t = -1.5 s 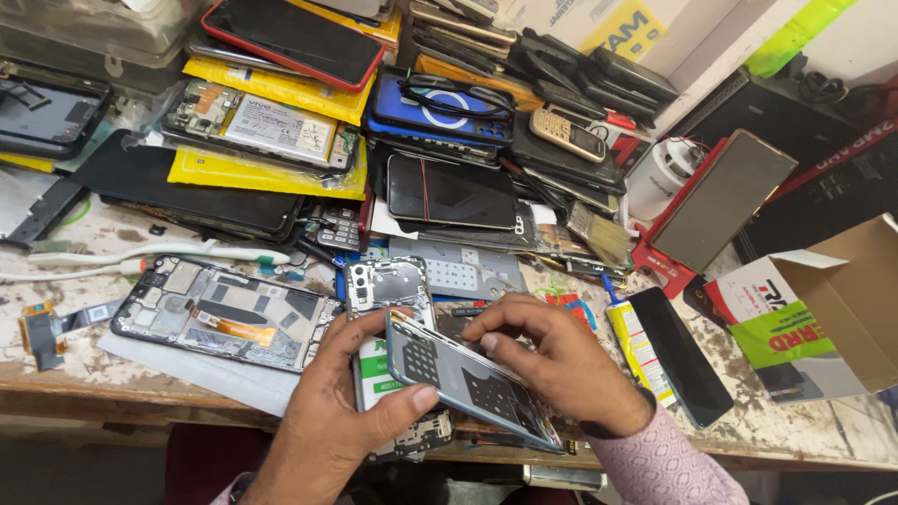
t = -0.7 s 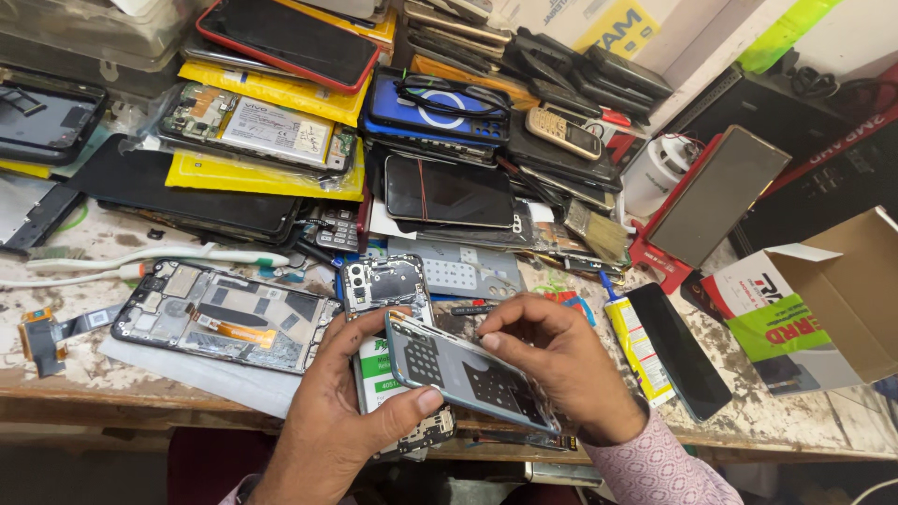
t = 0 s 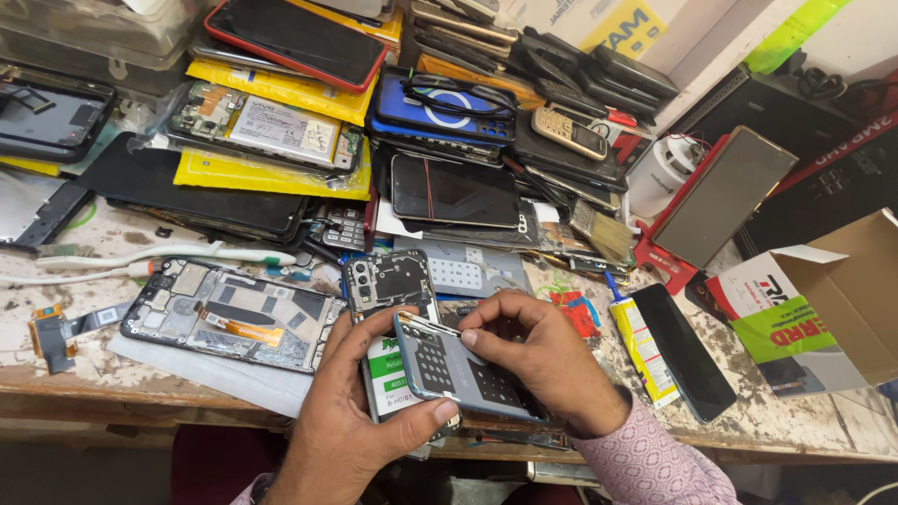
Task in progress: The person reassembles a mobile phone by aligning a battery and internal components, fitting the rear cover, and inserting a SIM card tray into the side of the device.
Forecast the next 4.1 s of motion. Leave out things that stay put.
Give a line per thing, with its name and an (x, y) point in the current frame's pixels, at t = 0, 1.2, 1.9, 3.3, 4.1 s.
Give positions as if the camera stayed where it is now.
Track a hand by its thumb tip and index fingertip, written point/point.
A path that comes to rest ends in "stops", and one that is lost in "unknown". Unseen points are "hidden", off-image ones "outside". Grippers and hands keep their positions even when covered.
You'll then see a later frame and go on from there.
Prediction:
open phone body with green-labelled battery: (393, 351) (401, 357) (409, 358) stops
left hand: (444, 405)/(414, 315) (442, 382)/(413, 315) stops

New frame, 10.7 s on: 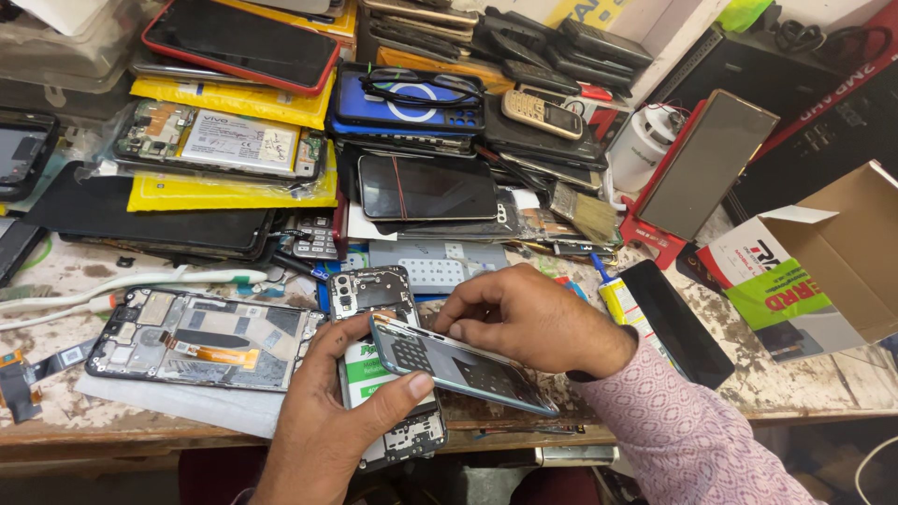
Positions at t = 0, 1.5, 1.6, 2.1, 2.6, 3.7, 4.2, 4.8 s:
blue-grey phone rear cover: (459, 368) (513, 362) (526, 359) (493, 395) (467, 430) (459, 432) stops
open phone body with green-labelled battery: (383, 366) (340, 379) (346, 376) (376, 372) (393, 368) (393, 375) (387, 370) (389, 365)
left hand: (417, 378)/(389, 319) (321, 372)/(298, 312) (323, 365)/(309, 313) (364, 350)/(387, 318) (412, 415)/(415, 333) (425, 404)/(414, 344) (406, 386)/(403, 339) (411, 383)/(406, 337)
right hand: (456, 337)/(439, 329) (567, 353)/(539, 335) (582, 354)/(555, 331) (544, 384)/(514, 370) (505, 412)/(479, 406) (453, 384)/(455, 372) (478, 389)/(464, 378) (472, 395)/(464, 381)

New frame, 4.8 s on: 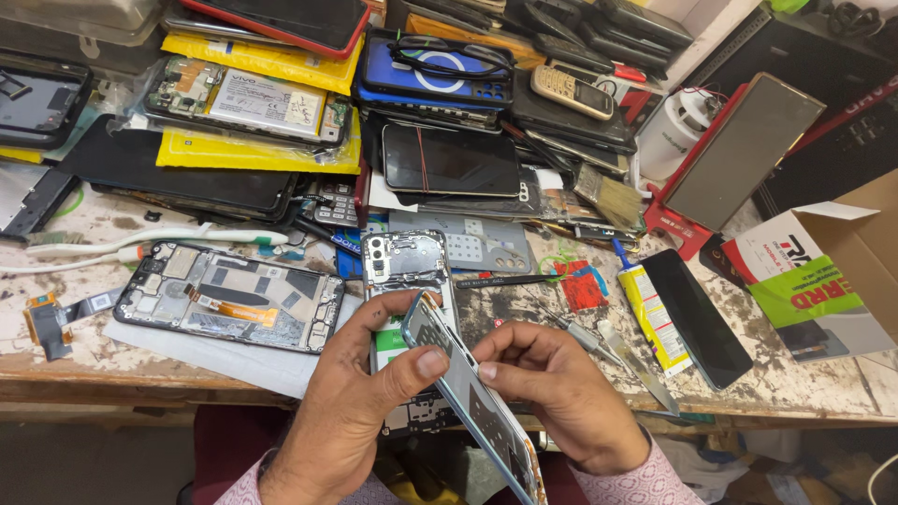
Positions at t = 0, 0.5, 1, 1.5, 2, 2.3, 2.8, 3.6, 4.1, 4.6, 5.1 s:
blue-grey phone rear cover: (473, 397) (472, 395) (470, 393) (468, 388) (467, 386) (465, 385) (468, 380) (470, 384) (468, 384) (469, 379) (467, 375)
open phone body with green-labelled battery: (407, 334) (406, 333) (402, 330) (402, 323) (402, 319) (402, 318) (402, 319) (402, 321) (401, 321) (399, 321) (393, 321)
left hand: (429, 353)/(424, 307) (429, 350)/(422, 303) (425, 351)/(416, 301) (428, 359)/(421, 296) (427, 361)/(422, 293) (429, 362)/(423, 295) (437, 365)/(426, 294) stops
right hand: (487, 369)/(479, 355) (479, 362)/(475, 352) (484, 356)/(473, 349) (483, 353)/(476, 344) (486, 349)/(476, 342) (488, 352)/(481, 343) (480, 350)/(477, 339) (476, 350)/(477, 345) (473, 354)/(470, 340) (487, 341)/(486, 332) (475, 344)/(493, 327)

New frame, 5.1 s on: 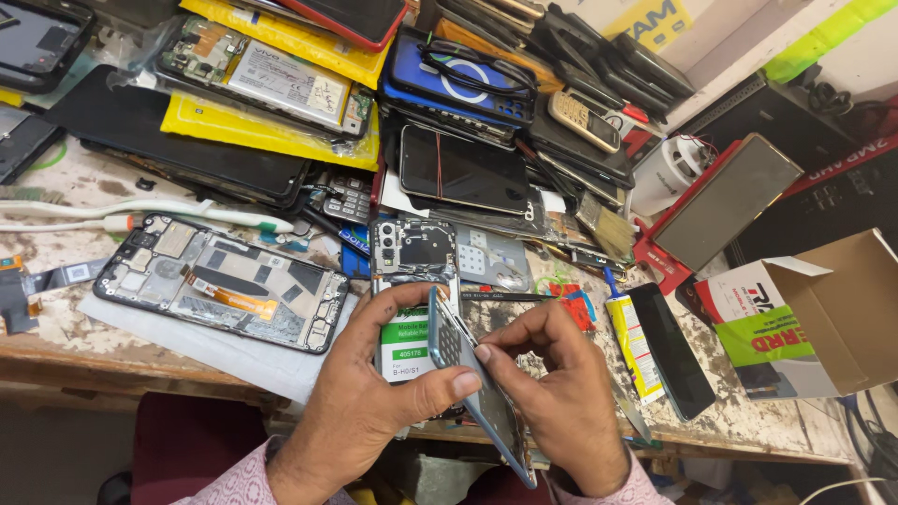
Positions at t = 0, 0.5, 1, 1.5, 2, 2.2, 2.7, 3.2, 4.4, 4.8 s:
blue-grey phone rear cover: (481, 389) (478, 384) (483, 380) (488, 379) stops
left hand: (463, 378)/(443, 301) (464, 376)/(443, 299) (470, 361)/(443, 297) (475, 367)/(447, 291) (477, 359)/(451, 292) (477, 359)/(451, 296) (476, 364)/(452, 293) (477, 361)/(452, 297) (475, 352)/(450, 293) (474, 351)/(451, 294)
right hand: (486, 356)/(506, 341) (482, 348)/(497, 326) (483, 344)/(503, 307) (485, 341)/(500, 308) (488, 341)/(500, 309) (490, 342)/(503, 310) (487, 340)/(503, 313) (488, 337)/(503, 315) (485, 337)/(498, 315) (495, 344)/(491, 324)

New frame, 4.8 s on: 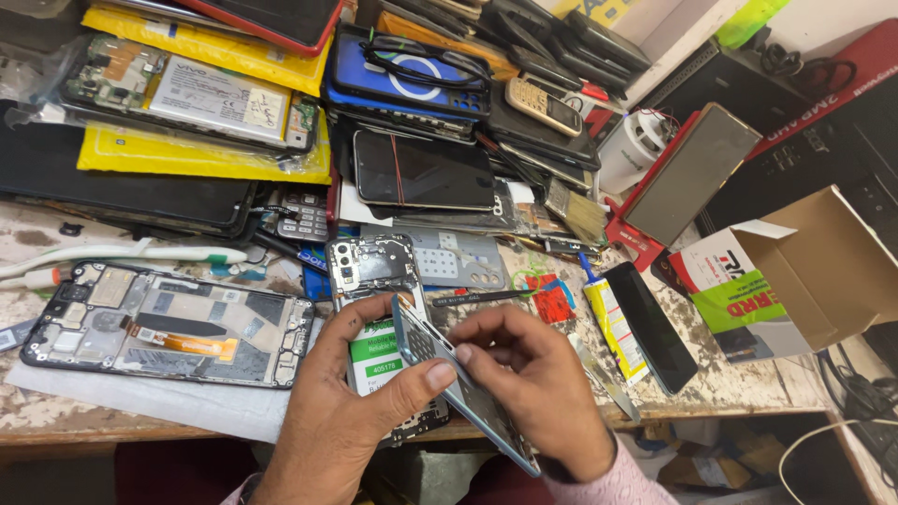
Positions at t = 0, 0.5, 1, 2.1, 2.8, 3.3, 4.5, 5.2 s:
right hand: (465, 355)/(460, 334) (475, 370)/(442, 335) (475, 362)/(461, 342) (484, 376)/(455, 352) (460, 350)/(451, 337) (457, 352)/(453, 344) (459, 350)/(458, 345) (456, 344)/(456, 339)

